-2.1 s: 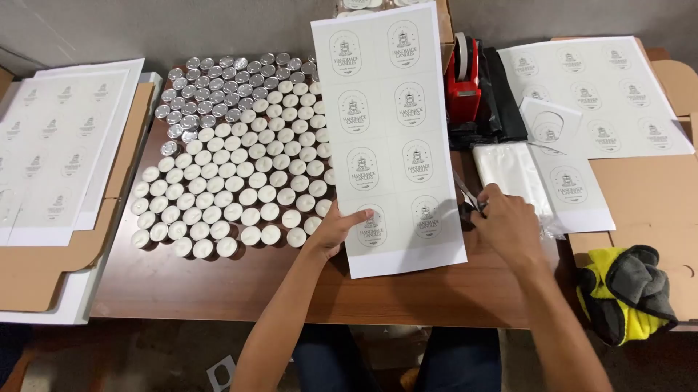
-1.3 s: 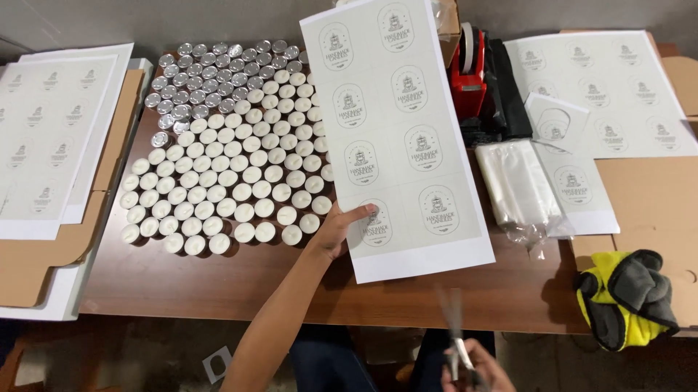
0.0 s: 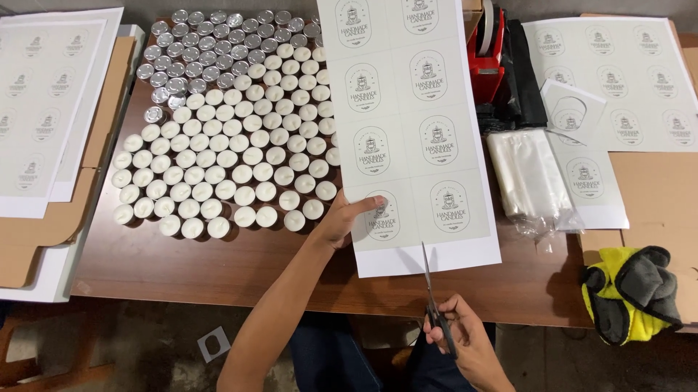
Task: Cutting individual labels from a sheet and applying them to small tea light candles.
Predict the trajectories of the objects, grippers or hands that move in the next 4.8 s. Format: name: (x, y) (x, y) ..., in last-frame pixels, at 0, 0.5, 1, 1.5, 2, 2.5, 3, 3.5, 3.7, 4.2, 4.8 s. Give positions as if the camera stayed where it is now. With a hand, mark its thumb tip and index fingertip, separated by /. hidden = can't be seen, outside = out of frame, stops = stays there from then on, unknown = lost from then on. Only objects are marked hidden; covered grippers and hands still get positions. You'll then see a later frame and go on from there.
black-handled scissors: (433, 304) (431, 300) (432, 296) (432, 292) (431, 285) (430, 280) (430, 276) (433, 273) (433, 305) (444, 272) (434, 250)
long two-column label sheet: (402, 120) (400, 117) (400, 120) (403, 120) (413, 124) (410, 124) (412, 124) (413, 126) (406, 122) (408, 124) (422, 129)
left hand: (384, 199)/(386, 176) (383, 198)/(385, 175) (385, 200)/(388, 178) (386, 202)/(389, 181) (392, 209)/(398, 192) (390, 208)/(395, 188) (390, 209)/(395, 190) (393, 210)/(397, 191) (390, 205)/(394, 187) (388, 205)/(395, 190) (395, 214)/(402, 200)
right hand: (430, 327)/(441, 319) (428, 325)/(439, 322) (429, 322)/(444, 318) (428, 314)/(443, 311) (425, 309)/(440, 304) (424, 302)/(441, 301) (426, 297)/(443, 298) (426, 291)/(441, 297) (428, 319)/(445, 326) (449, 291)/(455, 293) (427, 264)/(440, 270)

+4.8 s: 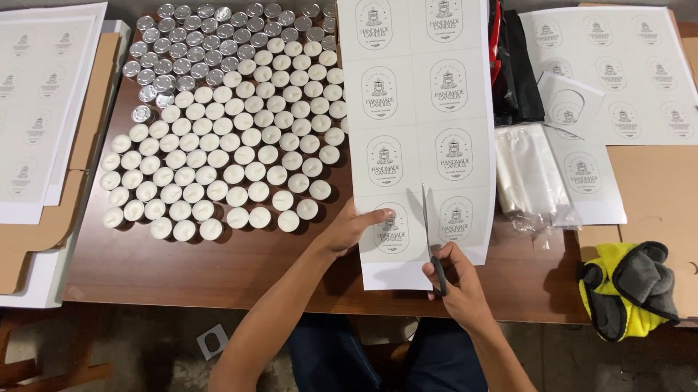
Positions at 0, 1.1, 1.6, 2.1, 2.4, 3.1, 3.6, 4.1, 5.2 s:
black-handled scissors: (431, 248) (429, 234) (432, 223) (483, 222) (470, 209) (463, 203) (460, 193) (465, 186) (464, 182)
long two-column label sheet: (418, 125) (421, 128) (425, 131) (424, 123) (433, 128) (430, 123) (427, 117) (437, 107) (436, 107)
left hand: (391, 213)/(398, 198) (395, 216)/(401, 200) (401, 219)/(403, 202) (385, 203)/(390, 189) (393, 211)/(395, 194) (396, 210)/(398, 193) (387, 198)/(381, 183) (390, 209)/(392, 199) (391, 209)/(396, 200)
right hand: (424, 263)/(437, 269) (419, 248)/(433, 253) (423, 235)/(435, 244) (501, 243)/(500, 234) (487, 224)/(494, 217) (478, 216)/(485, 208) (474, 207)/(479, 199) (478, 200)/(483, 192) (478, 198)/(483, 187)

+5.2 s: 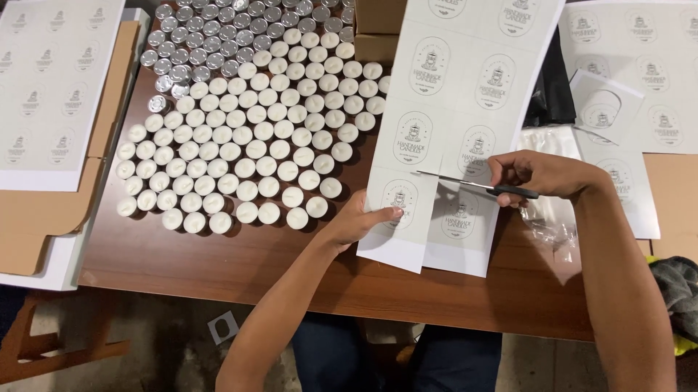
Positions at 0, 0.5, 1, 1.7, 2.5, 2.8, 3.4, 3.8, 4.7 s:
black-handled scissors: (482, 186) (475, 188) (465, 186) (455, 187) (443, 188) (439, 185) (437, 239) (423, 237) (461, 225)
long two-column label sheet: (456, 107) (460, 111) (456, 111) (456, 121) (456, 127) (456, 130) (442, 184) (442, 184) (476, 165)
small single-label paper piece: hidden hidden hidden hidden hidden (404, 228) (353, 184) (360, 186) (367, 190)
left hand: (402, 213)/(409, 203) (405, 219)/(412, 213) (405, 218)/(412, 210) (406, 221)/(413, 212) (410, 223)/(414, 218) (409, 224)/(412, 219) (361, 184)/(357, 161) (371, 184)/(367, 158) (377, 186)/(376, 171)
right hand: (496, 205)/(502, 193) (491, 206)/(495, 196) (482, 204)/(487, 191) (470, 205)/(481, 191) (455, 207)/(456, 195) (452, 207)/(456, 194) (449, 250)/(444, 234) (445, 247)/(447, 231) (530, 127)/(545, 111)

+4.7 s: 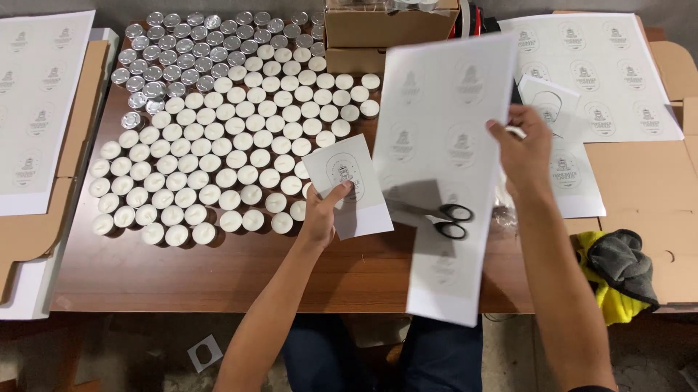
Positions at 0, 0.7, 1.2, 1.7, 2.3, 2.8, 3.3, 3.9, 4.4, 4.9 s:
black-handled scissors: (431, 213) (431, 213) (431, 213) (431, 213) (458, 204) (409, 205) (407, 214) (406, 216) (411, 217) (413, 215)
long two-column label sheet: (444, 158) (567, 152) (632, 148) (609, 154) stops
small single-label paper piece: (348, 187) (357, 191) (360, 195) (360, 194) (369, 191) (346, 177) (358, 186) (360, 187) (373, 193) (376, 194)
left hand: (357, 183)/(355, 169) (361, 187)/(360, 178) (366, 191)/(361, 173) (366, 192)/(359, 176) (370, 186)/(370, 177) (347, 171)/(343, 181) (366, 185)/(358, 179) (368, 191)/(356, 172) (381, 197)/(368, 180) (385, 199)/(371, 186)

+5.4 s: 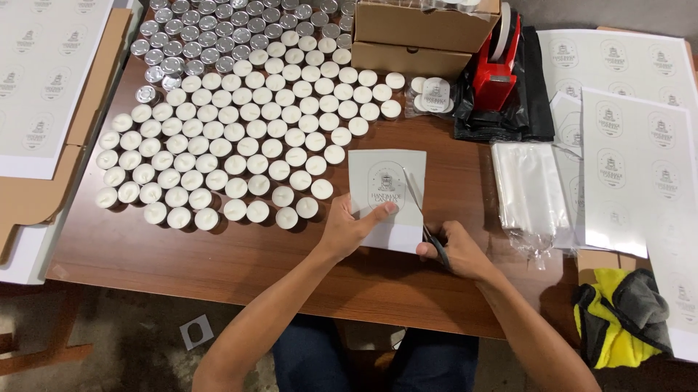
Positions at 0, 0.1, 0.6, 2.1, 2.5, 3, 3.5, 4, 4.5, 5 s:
black-handled scissors: (424, 223) (426, 218) (429, 219) (418, 224) (413, 215) (417, 222) (415, 219) (413, 212) (411, 207) (410, 204)
small single-label paper piece: (387, 199) (396, 208) (397, 211) (386, 220) stops
left hand: (396, 208)/(389, 207) (398, 217)/(392, 218) (398, 222)/(396, 226) (397, 200)/(396, 200) (391, 204)/(393, 202) (394, 207)/(395, 202) (390, 209)/(391, 209) (394, 207)/(394, 207) (397, 203)/(394, 210) (402, 199)/(392, 213)
right hand: (413, 247)/(426, 254) (417, 244)/(430, 255) (420, 247)/(431, 257) (419, 249)/(428, 260) (400, 259)/(425, 261) (397, 254)/(426, 270) (402, 258)/(422, 267) (420, 259)/(427, 251) stops

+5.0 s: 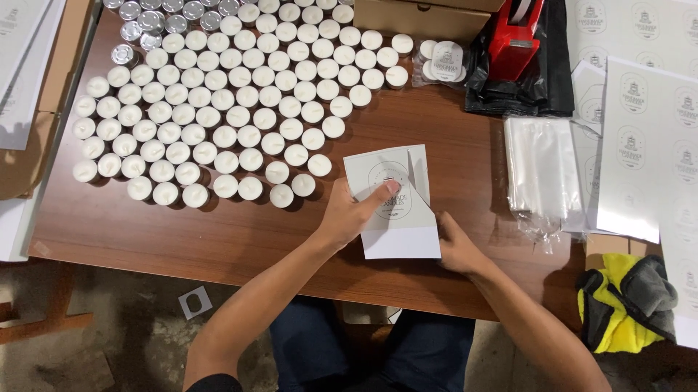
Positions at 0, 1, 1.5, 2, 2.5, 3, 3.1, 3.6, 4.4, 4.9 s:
black-handled scissors: (413, 183) (415, 187) (417, 196) (419, 205) (422, 211) (425, 212) (425, 213) (427, 215) stops
small single-label paper piece: (393, 203) (393, 206) (391, 211) (392, 213) (390, 218) (387, 221) (387, 221) (385, 227) (383, 230) (383, 235)
left hand: (408, 181)/(397, 196) (401, 190)/(399, 189) (398, 196)/(398, 191) (399, 197)/(401, 194) (396, 200)/(398, 200) (397, 207)/(397, 207) (398, 207)/(396, 209) (394, 213)/(389, 218) (402, 215)/(398, 218) (403, 221)/(397, 223)
right hand: (423, 241)/(426, 230) (418, 241)/(424, 225) (419, 239)/(425, 232) (395, 238)/(408, 240) (405, 243)/(416, 245) (415, 241)/(427, 247) (416, 240)/(426, 246) (422, 241)/(428, 245) (421, 242)/(434, 246) (424, 243)/(442, 248)

